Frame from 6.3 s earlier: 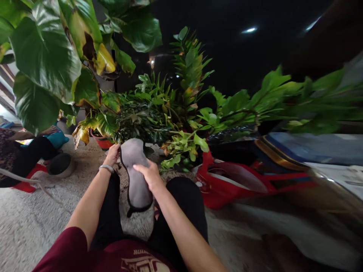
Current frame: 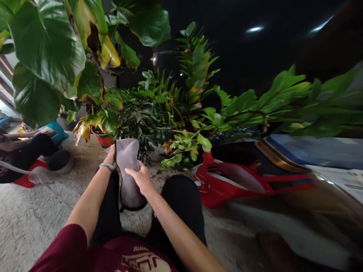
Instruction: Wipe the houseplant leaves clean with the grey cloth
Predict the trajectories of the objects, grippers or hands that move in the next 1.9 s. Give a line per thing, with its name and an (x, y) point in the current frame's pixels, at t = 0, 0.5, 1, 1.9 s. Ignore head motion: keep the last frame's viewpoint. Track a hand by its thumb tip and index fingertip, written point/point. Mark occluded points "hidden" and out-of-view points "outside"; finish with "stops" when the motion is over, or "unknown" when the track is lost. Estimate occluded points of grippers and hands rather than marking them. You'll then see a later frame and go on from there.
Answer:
grey cloth: (129, 172) (129, 152) (125, 158) (151, 132)
right hand: (125, 167)/(128, 160) (132, 174)/(133, 154) (150, 145)/(152, 143) (147, 149)/(148, 151)

